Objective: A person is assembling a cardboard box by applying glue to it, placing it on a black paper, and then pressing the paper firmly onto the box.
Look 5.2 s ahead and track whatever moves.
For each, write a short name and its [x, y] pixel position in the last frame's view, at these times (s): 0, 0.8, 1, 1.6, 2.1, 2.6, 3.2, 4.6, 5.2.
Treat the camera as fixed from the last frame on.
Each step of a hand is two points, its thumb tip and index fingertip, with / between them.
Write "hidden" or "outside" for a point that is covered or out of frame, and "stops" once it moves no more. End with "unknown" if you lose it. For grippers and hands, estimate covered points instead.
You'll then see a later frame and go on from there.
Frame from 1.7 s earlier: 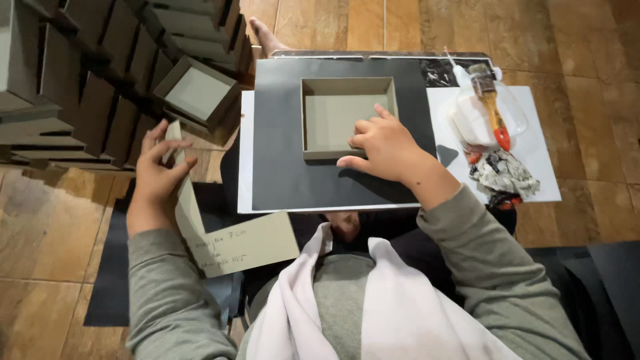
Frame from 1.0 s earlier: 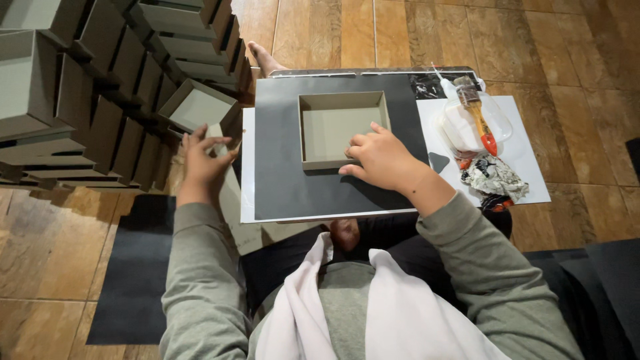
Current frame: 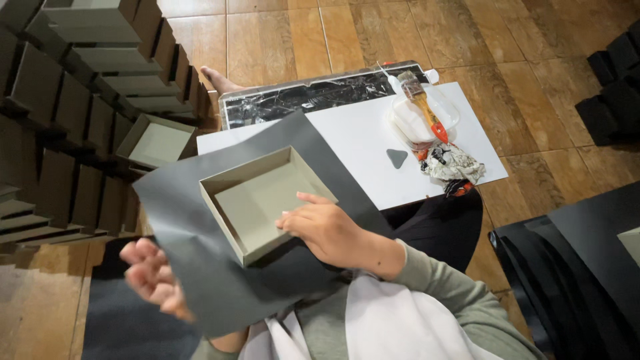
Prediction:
black paper sheet: [255, 270] [278, 165] [298, 169] [295, 167] [293, 177] [292, 179] [291, 175] [289, 166] [302, 167]
patterned cloth rag: [451, 167] [451, 167] [451, 167] [444, 134] [261, 125] [254, 155] [265, 142] [316, 170] [279, 184]
left hand: [158, 267]/[154, 254] [299, 207]/[300, 174] [302, 206]/[298, 173] [290, 215]/[287, 188] [291, 230]/[274, 191] [291, 235]/[274, 195] [280, 228]/[270, 197] [285, 228]/[273, 192] [266, 226]/[238, 176]
right hand: [300, 227]/[286, 233] [363, 190]/[356, 184] [443, 170]/[466, 167] [428, 158]/[448, 154] [283, 161]/[275, 151] [279, 170]/[273, 166] [274, 186]/[267, 175] [320, 209]/[319, 199] [304, 226]/[287, 213]

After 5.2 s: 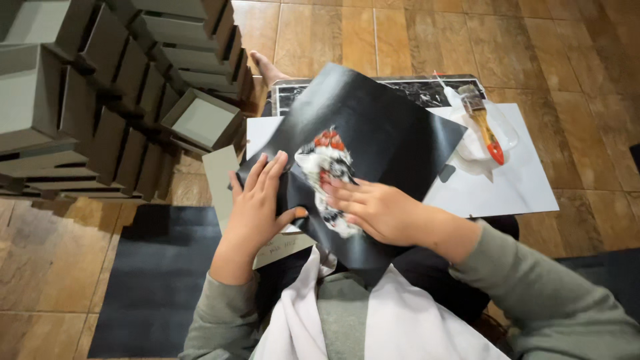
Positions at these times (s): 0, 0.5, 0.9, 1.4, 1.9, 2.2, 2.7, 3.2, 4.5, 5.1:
patterned cloth rag: [327, 178] [315, 187] [333, 250] [340, 133] [332, 177] [327, 175] [336, 188] [322, 124] [355, 111] [406, 137]
left hand: [304, 218]/[288, 163] [301, 222]/[270, 161] [298, 224]/[272, 161] [301, 219]/[286, 162] [315, 212]/[285, 160] [310, 216]/[283, 158] [306, 219]/[279, 156] [309, 218]/[276, 158] [312, 216]/[307, 169] [311, 216]/[308, 168]
right hand: [348, 224]/[331, 208] [341, 243]/[326, 225] [338, 245]/[333, 231] [389, 125]/[387, 123] [349, 196]/[335, 178] [346, 212]/[327, 204] [366, 226]/[349, 215] [320, 163]/[309, 151] [354, 142]/[341, 122] [385, 188]/[377, 178]

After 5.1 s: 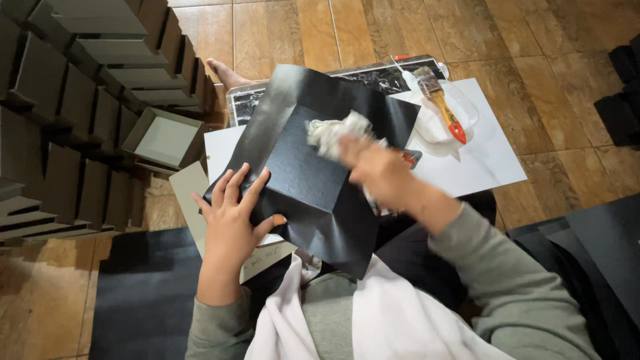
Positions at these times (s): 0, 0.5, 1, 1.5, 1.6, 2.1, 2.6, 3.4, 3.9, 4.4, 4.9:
black paper sheet: [310, 165] [315, 157] [310, 169] [317, 161] [315, 160] [314, 165] [301, 166] [298, 162] stops
patterned cloth rag: [345, 140] [289, 173] [318, 105] [323, 180] [363, 191] [455, 180] stops
small grey triangular scraper: [413, 157] [413, 157] [413, 157] [413, 157] [413, 157] [413, 157] [380, 167] [315, 187] [330, 161] [331, 171] [315, 203]
left hand: [282, 226]/[270, 179] [285, 229]/[245, 173] [284, 230]/[230, 172] [288, 227]/[231, 169] [286, 228]/[236, 169] [268, 232]/[267, 186] [263, 216]/[258, 181] [290, 208]/[287, 179] stops
right hand: [349, 187]/[341, 178] [307, 212]/[285, 178] [309, 168]/[300, 118] [349, 212]/[333, 198] [393, 192]/[377, 190] [405, 202]/[415, 170] [395, 204]/[392, 203] [320, 190]/[318, 189] [329, 181]/[332, 177] [329, 179]/[332, 181] [319, 205]/[316, 206]

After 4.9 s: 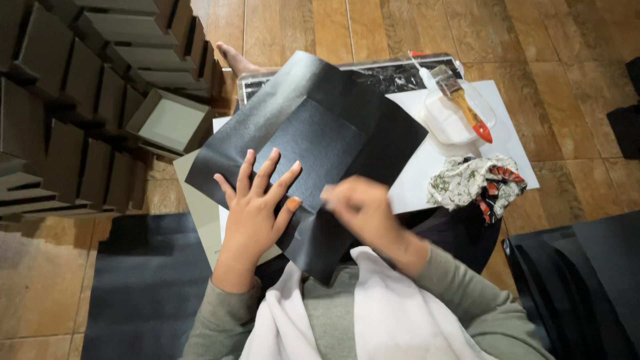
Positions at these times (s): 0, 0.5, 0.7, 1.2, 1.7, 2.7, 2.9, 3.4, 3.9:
black paper sheet: [310, 157] [310, 158] [310, 157] [311, 156] [312, 158] [308, 156] [308, 158] [310, 158] [294, 156]
small grey triangular scraper: [326, 198] [343, 163] [333, 181] [342, 159] [347, 156] [313, 203] [356, 145] [361, 143] [317, 210]
left hand: [301, 205]/[301, 173] [302, 205]/[301, 174] [302, 205]/[302, 174] [302, 206]/[302, 175] [303, 207]/[302, 174] [302, 205]/[302, 174] [303, 206]/[302, 175] [342, 258]/[344, 214] [276, 200]/[271, 170]
right hand: [332, 201]/[329, 202] [348, 172]/[345, 175] [336, 188]/[336, 193] [343, 173]/[342, 172] [346, 172]/[345, 169] [321, 205]/[321, 206] [355, 157]/[356, 159] [363, 145]/[363, 144] [324, 207]/[325, 215]

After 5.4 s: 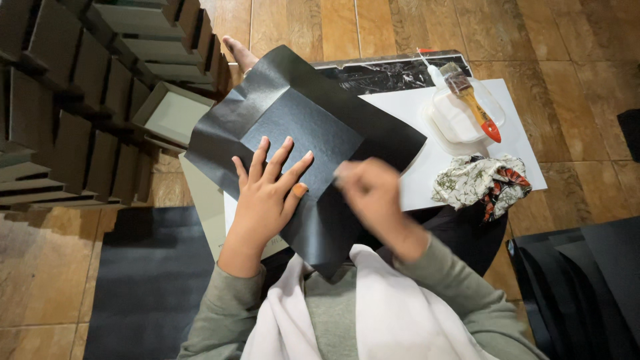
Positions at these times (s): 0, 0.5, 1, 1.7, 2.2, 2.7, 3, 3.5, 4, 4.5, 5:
black paper sheet: [302, 147] [303, 145] [302, 145] [302, 144] [299, 145] [273, 149] [291, 161] [291, 159] stops
small grey triangular scraper: [339, 173] [338, 162] [338, 167] [326, 179] [355, 172] [319, 154] [333, 131] [303, 192] [337, 158] [311, 205] [340, 144]
left hand: [307, 190]/[312, 163] [308, 191]/[313, 163] [307, 191]/[312, 162] [308, 192]/[312, 163] [313, 236]/[318, 197] [288, 199]/[276, 165] [293, 209]/[294, 173] stops
right hand: [339, 184]/[340, 188] [343, 171]/[343, 169] [339, 176]/[337, 175] [328, 186]/[333, 196] [356, 177]/[358, 178] [320, 158]/[318, 158] [334, 138]/[334, 143] [307, 187]/[314, 196] [336, 172]/[337, 179] [316, 200]/[317, 205] [341, 162]/[343, 162]

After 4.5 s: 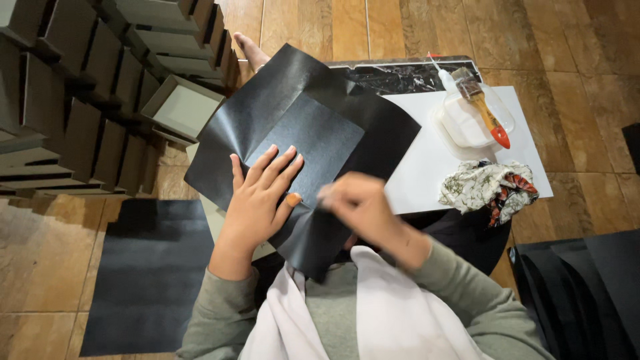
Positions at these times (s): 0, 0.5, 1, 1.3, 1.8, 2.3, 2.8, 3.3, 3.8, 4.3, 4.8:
black paper sheet: [303, 152] [308, 151] [306, 152] [306, 154] [307, 149] [307, 152] [317, 134] [324, 151] [326, 145] stops
small grey triangular scraper: [322, 199] [354, 140] [332, 173] [320, 200] [356, 144] [348, 149] [368, 161] [367, 165] [368, 157] [359, 171] [355, 173]
left hand: [304, 200]/[303, 163] [305, 200]/[304, 163] [306, 199]/[304, 162] [306, 201]/[305, 163] [308, 203]/[306, 166] [300, 196]/[306, 166] [307, 220]/[310, 195] [309, 192]/[315, 164] [323, 191]/[323, 160] stops
right hand: [326, 195]/[328, 200] [353, 158]/[355, 158] [339, 174]/[340, 173] [329, 189]/[334, 189] [353, 158]/[356, 161] [350, 158]/[354, 160] [367, 167]/[371, 167] [366, 175]/[363, 180] [366, 165]/[366, 174] [363, 176]/[362, 186] [374, 166]/[375, 166]

